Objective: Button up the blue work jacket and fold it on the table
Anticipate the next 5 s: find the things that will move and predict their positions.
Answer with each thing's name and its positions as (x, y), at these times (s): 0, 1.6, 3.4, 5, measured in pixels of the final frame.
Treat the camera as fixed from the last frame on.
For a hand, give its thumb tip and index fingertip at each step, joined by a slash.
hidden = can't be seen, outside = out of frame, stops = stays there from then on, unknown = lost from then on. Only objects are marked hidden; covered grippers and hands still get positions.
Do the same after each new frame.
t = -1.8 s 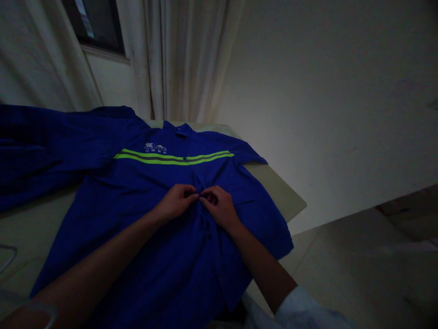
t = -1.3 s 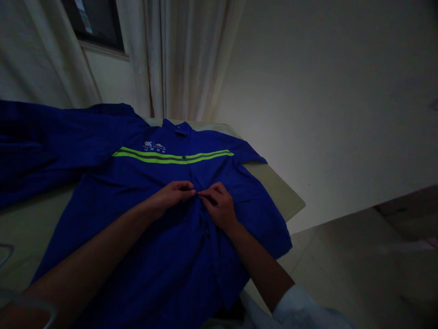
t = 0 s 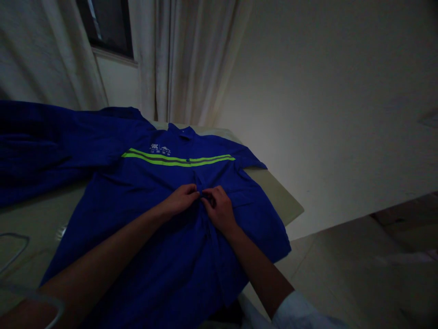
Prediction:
blue work jacket with green stripes: (192, 207) (180, 190) (188, 202) (194, 196)
left hand: (202, 194)/(196, 198) (118, 136)/(119, 131) (43, 71)/(61, 82) (172, 166)/(162, 150)
right hand: (202, 199)/(202, 193) (196, 138)/(197, 132) (163, 179)/(169, 152) (248, 141)/(251, 137)

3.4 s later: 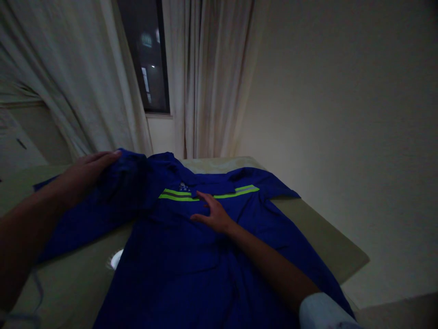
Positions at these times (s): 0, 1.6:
blue work jacket with green stripes: (212, 242) (219, 232)
left hand: (122, 153)/(129, 153) (198, 200)/(190, 186)
right hand: (189, 219)/(194, 190) (270, 169)/(273, 164)

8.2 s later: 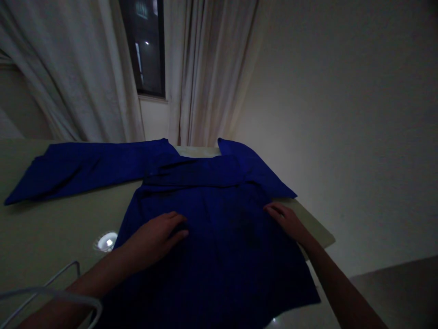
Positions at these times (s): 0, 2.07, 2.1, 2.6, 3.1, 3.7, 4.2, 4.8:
blue work jacket with green stripes: (212, 238) (203, 232) (203, 230) (212, 220) (205, 216) (198, 216) (198, 211) (199, 211)
left hand: (184, 232)/(187, 223) (216, 217)/(226, 202) (218, 211)/(227, 199) (212, 173)/(210, 167) (140, 157)/(135, 145) (186, 184)/(183, 176) (187, 184)/(184, 175) (196, 172)/(195, 167)
right hand: (267, 208)/(264, 211) (274, 185)/(274, 185) (274, 185)/(274, 185) (274, 185)/(273, 186) (276, 179)/(282, 175) (212, 162)/(210, 161) (198, 160)/(198, 156) (199, 163)/(199, 167)

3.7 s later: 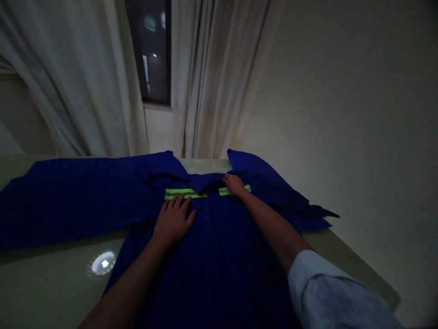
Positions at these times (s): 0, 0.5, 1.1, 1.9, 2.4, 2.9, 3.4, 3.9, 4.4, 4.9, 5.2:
blue work jacket with green stripes: (209, 251) (208, 246) (209, 244) (211, 245) (211, 243) (215, 248) (216, 268) (220, 281) (216, 288) (213, 284) (213, 282)
left hand: (194, 210)/(190, 198) (194, 210)/(191, 197) (205, 193)/(204, 185) (208, 198)/(207, 187) (212, 194)/(211, 184) (215, 192)/(211, 185) (224, 249)/(226, 230) (229, 243)/(226, 227) outside/(251, 281) outside outside
right hand: (222, 178)/(220, 177) (207, 177)/(206, 172) (208, 180)/(208, 184) (212, 183)/(213, 182) (213, 183)/(212, 185) (235, 262)/(236, 264) (231, 265)/(228, 262) outside outside outside outside

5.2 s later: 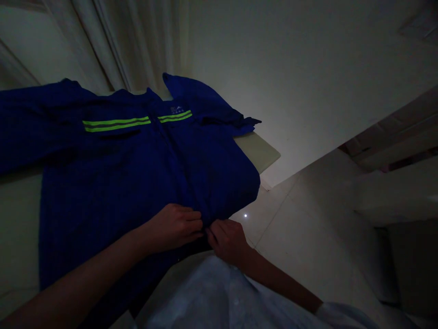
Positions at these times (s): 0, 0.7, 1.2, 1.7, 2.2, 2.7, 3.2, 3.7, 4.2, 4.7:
left hand: (201, 232)/(193, 232) (198, 222)/(210, 214) (203, 240)/(212, 213) (207, 227)/(212, 219) (197, 215)/(203, 210) (202, 222)/(206, 220) (203, 222)/(206, 223) (204, 224)/(211, 225) (208, 229)/(211, 229) (208, 238)/(211, 236)
right hand: (207, 228)/(210, 236) (207, 229)/(208, 222) (217, 223)/(215, 223) (223, 220)/(219, 221) (221, 221)/(219, 225) (216, 223)/(216, 222) (212, 222)/(214, 223) (213, 222)/(213, 224) (214, 219)/(214, 222) (209, 220)/(212, 222)

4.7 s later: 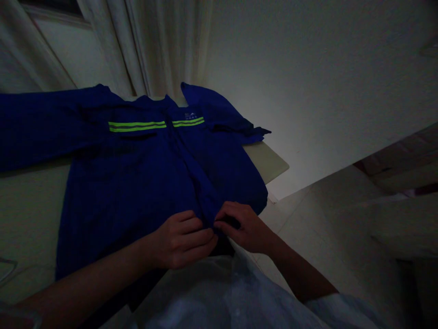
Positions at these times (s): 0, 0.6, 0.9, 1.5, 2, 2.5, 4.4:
left hand: (210, 242)/(214, 240) (214, 238)/(215, 237) (212, 239)/(211, 240) (215, 246)/(223, 220) (204, 225)/(213, 198) (202, 228)/(214, 200) unknown
right hand: (213, 224)/(216, 226) (212, 216)/(214, 218) (208, 205)/(211, 205) (201, 182)/(203, 181) (194, 170)/(195, 168) (182, 138)/(180, 137) (177, 131)/(176, 125)

